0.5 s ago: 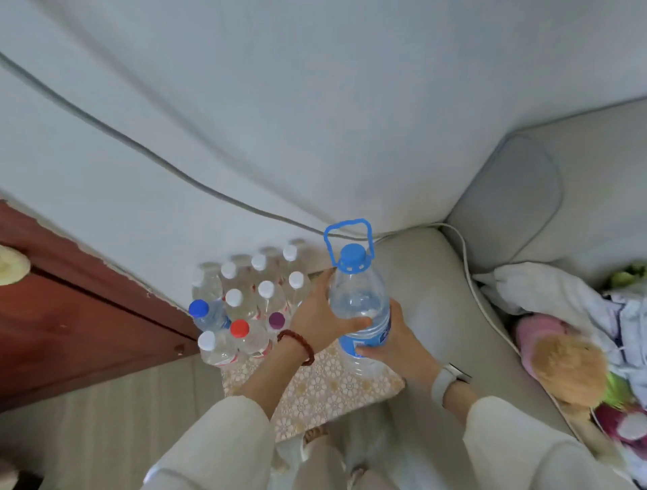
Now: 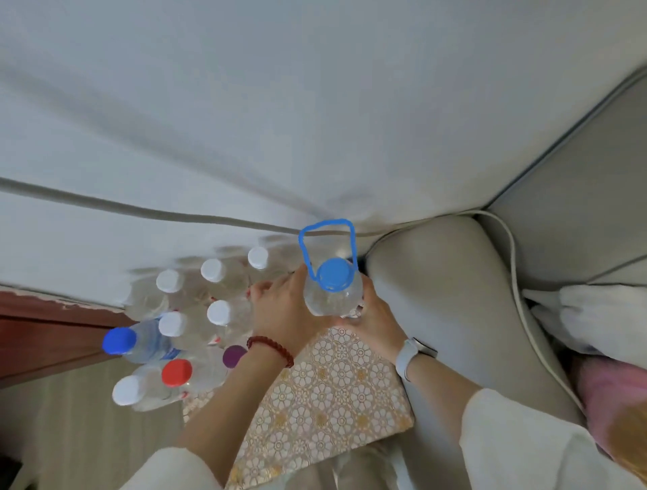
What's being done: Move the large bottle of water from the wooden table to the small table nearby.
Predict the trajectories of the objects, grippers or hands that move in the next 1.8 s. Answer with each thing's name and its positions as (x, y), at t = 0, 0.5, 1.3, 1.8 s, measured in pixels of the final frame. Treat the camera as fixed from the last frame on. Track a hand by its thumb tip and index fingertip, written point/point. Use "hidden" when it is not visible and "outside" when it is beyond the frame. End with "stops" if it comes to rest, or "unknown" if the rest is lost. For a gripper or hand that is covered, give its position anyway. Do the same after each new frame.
large clear water bottle with blue cap and handle: (333, 291) (324, 284) (321, 266) (323, 271)
left hand: (352, 315)/(315, 260) (330, 303)/(287, 242) (330, 268)/(307, 227) (312, 267)/(291, 222)
right hand: (325, 318)/(343, 269) (319, 315)/(335, 249) (313, 297)/(324, 237) (346, 270)/(342, 242)

